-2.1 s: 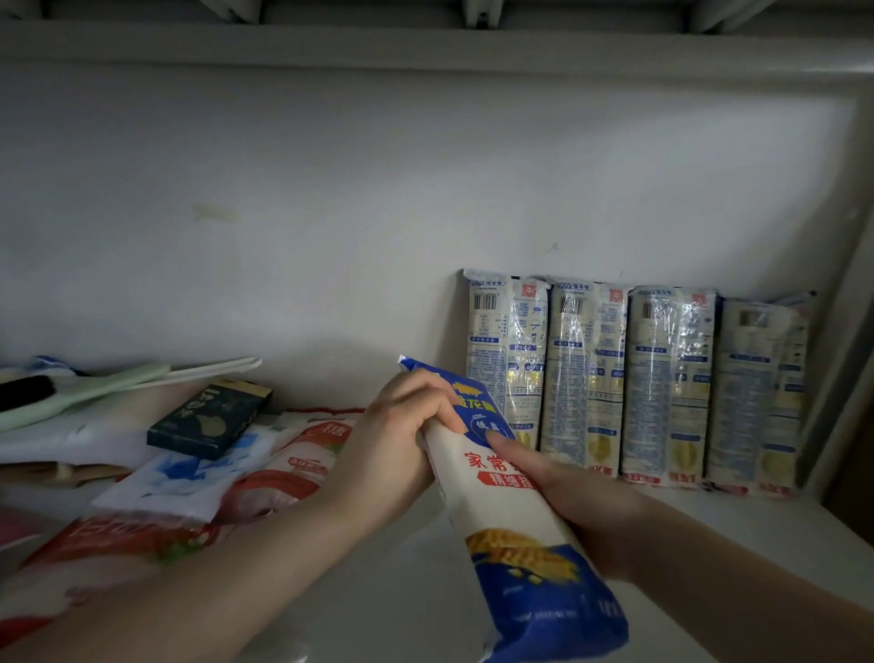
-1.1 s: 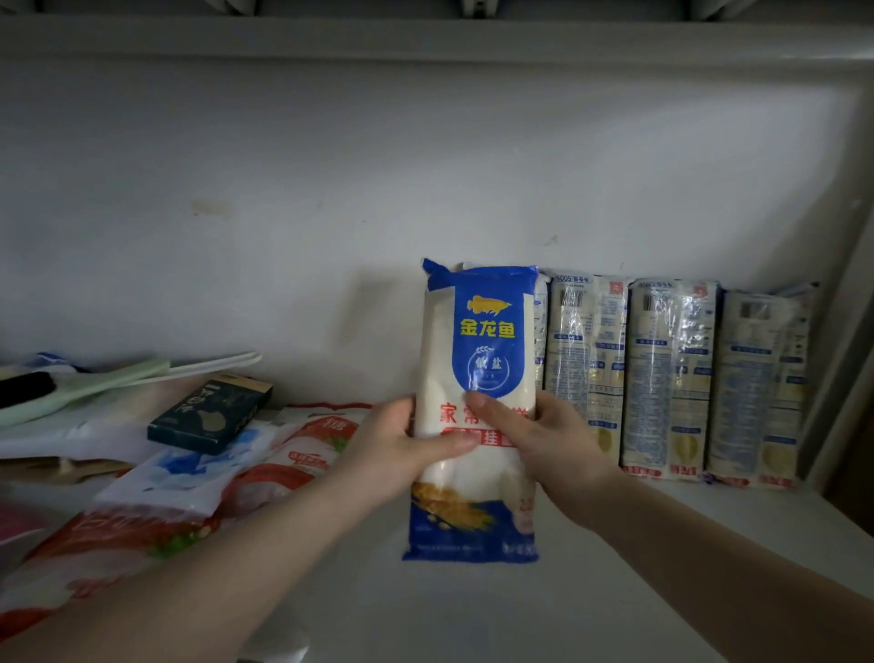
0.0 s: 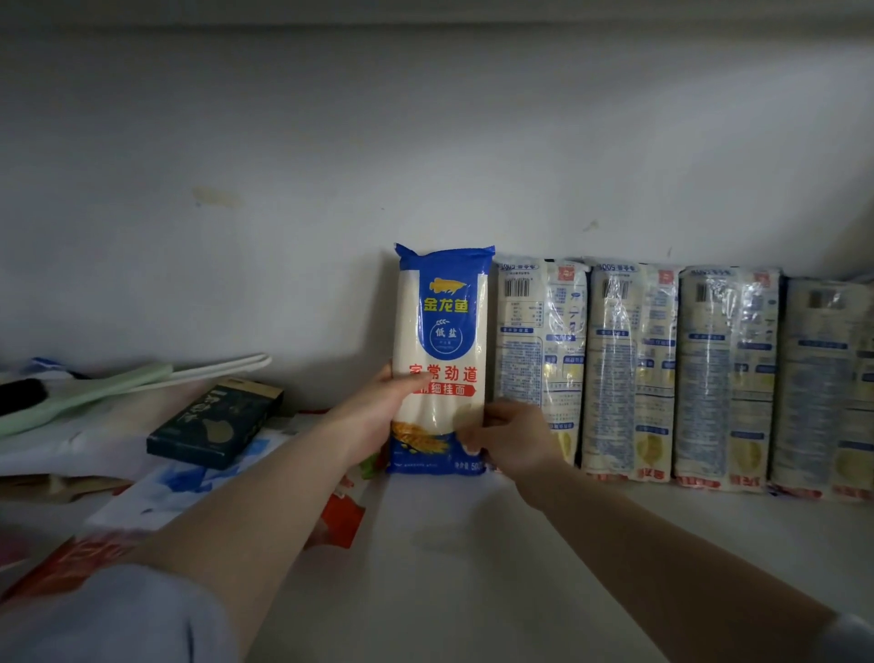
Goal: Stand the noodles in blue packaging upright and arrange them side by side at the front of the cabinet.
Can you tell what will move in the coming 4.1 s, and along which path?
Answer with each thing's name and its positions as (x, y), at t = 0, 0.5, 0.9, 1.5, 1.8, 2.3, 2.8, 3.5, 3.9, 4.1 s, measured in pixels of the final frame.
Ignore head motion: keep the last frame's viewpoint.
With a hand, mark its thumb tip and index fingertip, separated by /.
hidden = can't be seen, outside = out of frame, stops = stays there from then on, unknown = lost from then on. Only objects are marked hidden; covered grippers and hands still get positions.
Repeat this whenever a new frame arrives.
left hand: (439, 375)/(432, 364) (417, 426)/(430, 406) (421, 433)/(432, 412) (413, 458)/(421, 413) (412, 456)/(422, 423) (433, 373)/(427, 363) (408, 250)/(414, 254) (417, 258)/(412, 254) (414, 231)/(414, 232) (420, 221)/(420, 228)
right hand: (468, 449)/(460, 424) (462, 445)/(461, 420) (458, 455)/(460, 425) (453, 443)/(462, 423) (451, 439)/(462, 425) (443, 368)/(453, 370) (463, 252)/(459, 269) (445, 254)/(458, 266) (468, 236)/(467, 252) (466, 254)/(457, 261)

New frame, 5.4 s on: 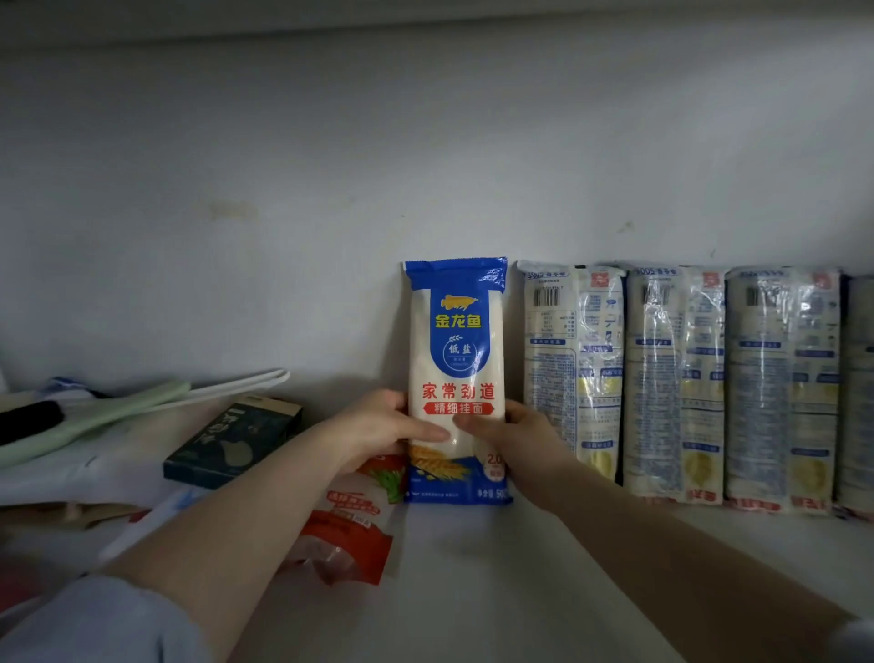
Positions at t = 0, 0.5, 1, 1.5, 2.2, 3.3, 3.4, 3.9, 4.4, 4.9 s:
blue and white noodle packet: (457, 381) (460, 369) (458, 370) (458, 370) (470, 370) stops
blue and white noodle packet: (574, 379) (574, 379) (574, 379) (574, 379) (574, 379) (574, 379) (574, 379) (628, 382) (643, 398) (825, 366)
left hand: (449, 438)/(441, 418) (443, 457)/(436, 424) (434, 465)/(426, 435) (435, 461)/(428, 429) (461, 459)/(452, 425) (445, 413)/(427, 400) (505, 414)/(489, 400) (587, 424)/(564, 408) (608, 445)/(579, 408) (652, 423)/(619, 405)
right hand: (454, 421)/(458, 407) (458, 462)/(465, 430) (460, 447)/(474, 424) (470, 445)/(481, 424) (487, 448)/(491, 429) (513, 475)/(513, 461) (562, 455)/(563, 454) (602, 436)/(615, 441) (589, 440)/(604, 442) (617, 442)/(606, 435)

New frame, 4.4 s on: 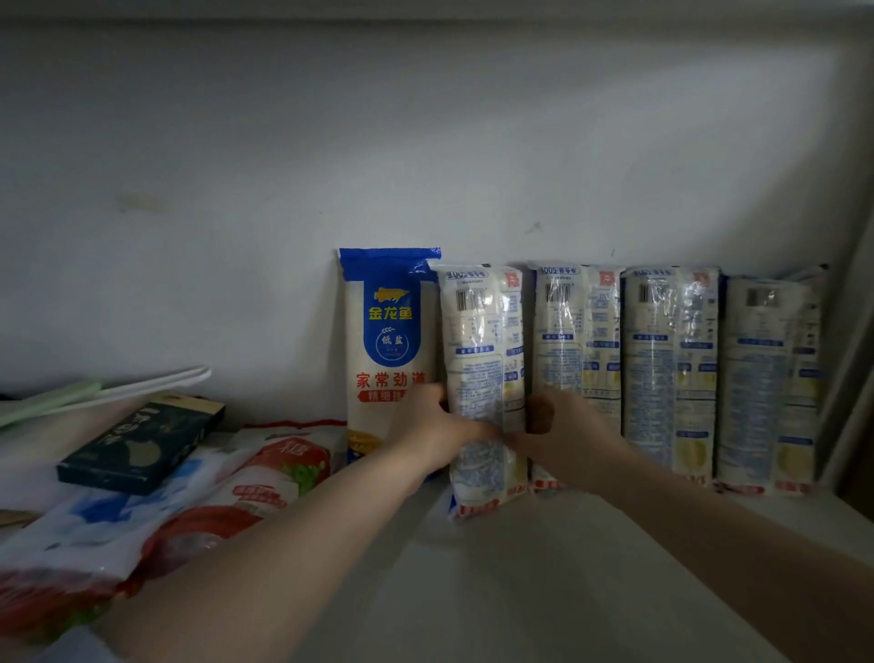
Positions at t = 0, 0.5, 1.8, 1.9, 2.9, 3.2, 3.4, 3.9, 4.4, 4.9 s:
blue and white noodle packet: (485, 387) (544, 355) (542, 393) (558, 382) (492, 403) (506, 422) (515, 402) (511, 383) (487, 378) (477, 386)
left hand: (509, 433)/(489, 399) (538, 411)/(514, 395) (438, 393)/(439, 385) (410, 367)/(438, 394) (466, 382)/(470, 364) (492, 369)/(493, 347) (508, 369)/(504, 343) (500, 436)/(488, 414) (478, 421)/(467, 406) (461, 478)/(462, 431)
right hand: (494, 429)/(510, 431) (498, 429)/(491, 422) (573, 366)/(570, 361) (588, 358)/(585, 355) (648, 425)/(573, 429) (523, 512)/(501, 480) (511, 493)/(486, 449) (490, 468)/(485, 432) (474, 447)/(482, 420) (494, 475)/(500, 436)

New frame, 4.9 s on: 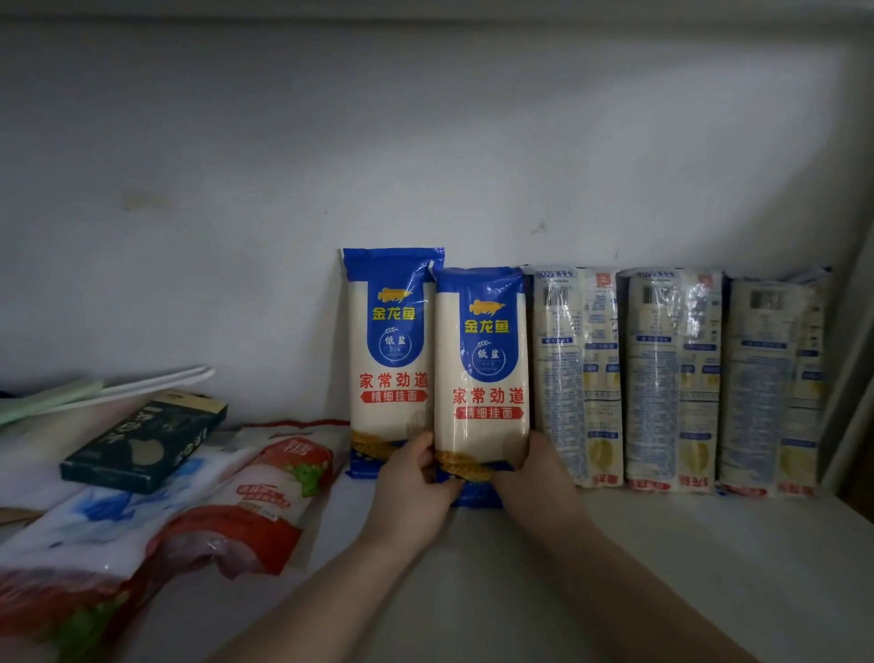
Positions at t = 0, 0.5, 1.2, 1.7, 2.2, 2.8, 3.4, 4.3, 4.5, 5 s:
blue and white noodle packet: (481, 387) (481, 382) (485, 373) (484, 373) (483, 372) (483, 371) (485, 372) (487, 366) (484, 369) (481, 371)
left hand: (464, 479)/(465, 431) (459, 464)/(459, 424) (464, 443)/(461, 409) (457, 448)/(460, 413) (450, 447)/(452, 432) (449, 438)/(453, 430) (461, 264)/(462, 284) (456, 249)/(462, 257) (449, 283)/(457, 284) (438, 444)/(448, 450)
right hand: (497, 476)/(503, 437) (508, 480)/(497, 433) (512, 470)/(500, 430) (497, 469)/(497, 426) (497, 466)/(498, 422) (486, 458)/(496, 424) (512, 276)/(510, 285) (526, 260)/(529, 263) (513, 314)/(512, 313) (509, 468)/(515, 452)

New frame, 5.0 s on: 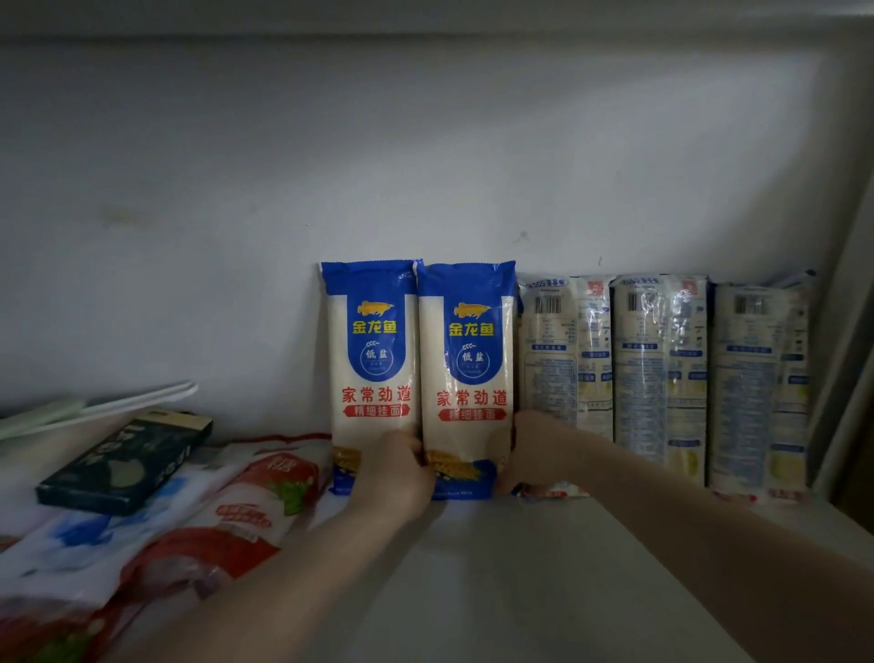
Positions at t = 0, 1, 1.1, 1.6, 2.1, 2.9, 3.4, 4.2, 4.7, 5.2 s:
left hand: (424, 457)/(436, 463) (430, 454)/(436, 443) (431, 454)/(437, 442) (430, 449)/(438, 440) (437, 461)/(432, 452) (416, 455)/(415, 442) (421, 455)/(419, 444) (420, 453)/(426, 449) (424, 445)/(424, 454) (349, 435)/(326, 402)
right hand: (496, 480)/(503, 463) (484, 489)/(497, 454) (484, 489)/(499, 456) (484, 487)/(500, 460) (487, 488)/(498, 454) (495, 483)/(499, 469) (493, 462)/(496, 462) (496, 465)/(512, 479) (488, 464)/(505, 478) (445, 456)/(468, 438)

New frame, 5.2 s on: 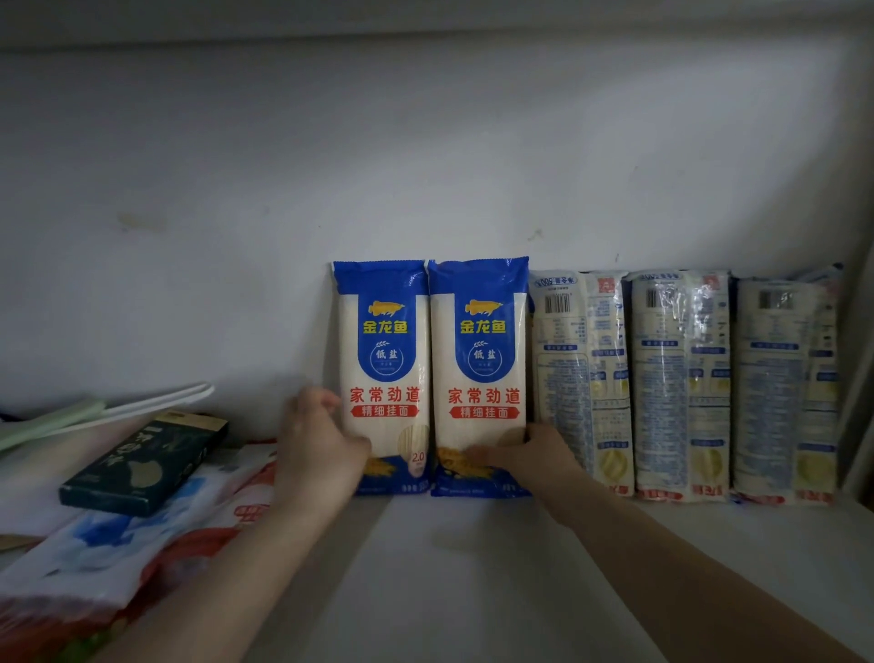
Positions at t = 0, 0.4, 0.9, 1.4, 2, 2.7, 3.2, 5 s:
blue and white noodle packet: (582, 383) (582, 383) (582, 383) (582, 383) (582, 383) (579, 382) (597, 382) (640, 534)
left hand: (364, 436)/(341, 402) (386, 479)/(381, 441) (388, 475)/(385, 436) (384, 480)/(383, 437) (385, 469)/(381, 438) (567, 381)/(542, 364) (588, 390)/(574, 372) (647, 512)/(644, 495)
right hand: (461, 457)/(483, 438) (460, 463)/(473, 433) (458, 461)/(473, 436) (460, 461)/(476, 435) (461, 457)/(483, 435) (580, 376)/(598, 371) (596, 397)/(607, 374) (698, 505)/(636, 501)

